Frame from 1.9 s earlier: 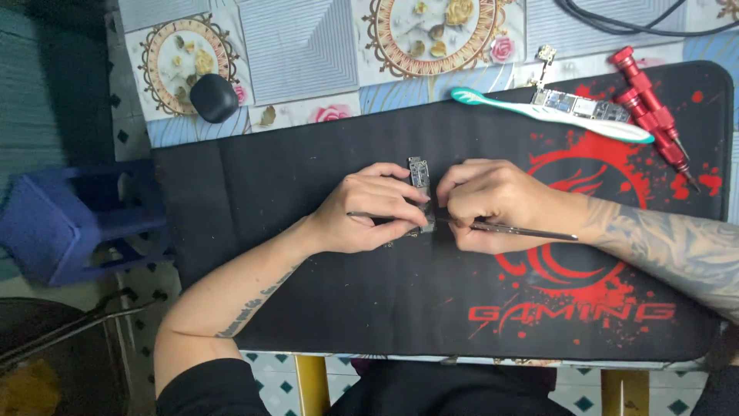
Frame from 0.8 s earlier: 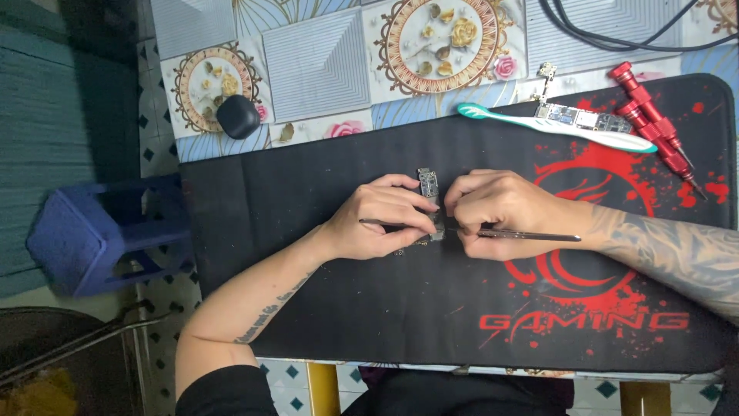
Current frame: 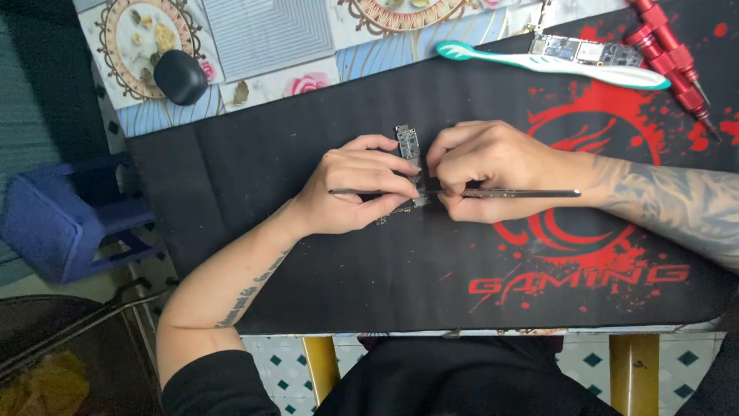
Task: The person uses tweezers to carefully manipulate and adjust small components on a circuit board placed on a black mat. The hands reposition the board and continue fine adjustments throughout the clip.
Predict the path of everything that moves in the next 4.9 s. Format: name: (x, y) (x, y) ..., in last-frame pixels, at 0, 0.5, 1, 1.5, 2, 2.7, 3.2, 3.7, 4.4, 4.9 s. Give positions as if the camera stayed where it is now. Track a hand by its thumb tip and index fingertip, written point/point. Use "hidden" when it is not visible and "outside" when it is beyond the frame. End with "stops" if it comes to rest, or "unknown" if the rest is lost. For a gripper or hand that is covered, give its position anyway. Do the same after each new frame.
left hand: (409, 191)/(415, 198) (407, 192)/(414, 197) (405, 192)/(412, 196) (406, 192)/(413, 196) (405, 191)/(412, 194) (403, 191)/(410, 195) (403, 191)/(410, 195) (400, 180)/(405, 183) stops

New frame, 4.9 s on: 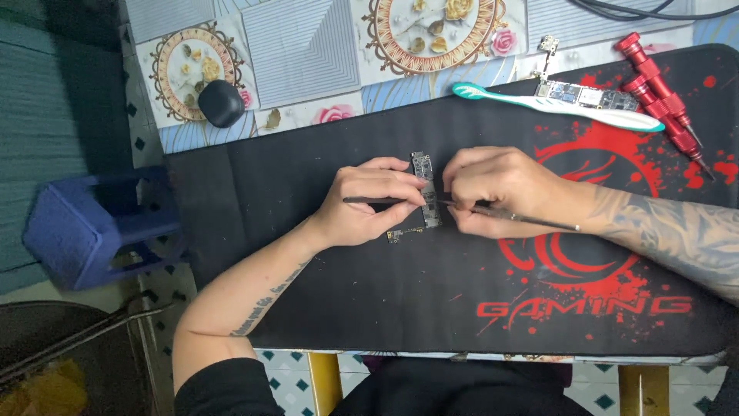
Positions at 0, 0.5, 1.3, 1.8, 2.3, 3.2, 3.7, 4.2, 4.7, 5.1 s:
long metal scalpel tool: (509, 215) (511, 219) (511, 214) (512, 214) (512, 217) (511, 226) (512, 229) (512, 231) (513, 232) (513, 224)
right hand: (446, 211)/(478, 222) (444, 214)/(479, 226) (444, 211)/(479, 222) (448, 209)/(477, 222) (446, 212)/(478, 226) (445, 220)/(480, 233) (445, 223)/(482, 236) (445, 226)/(483, 239) (445, 225)/(483, 237) (445, 219)/(482, 230)

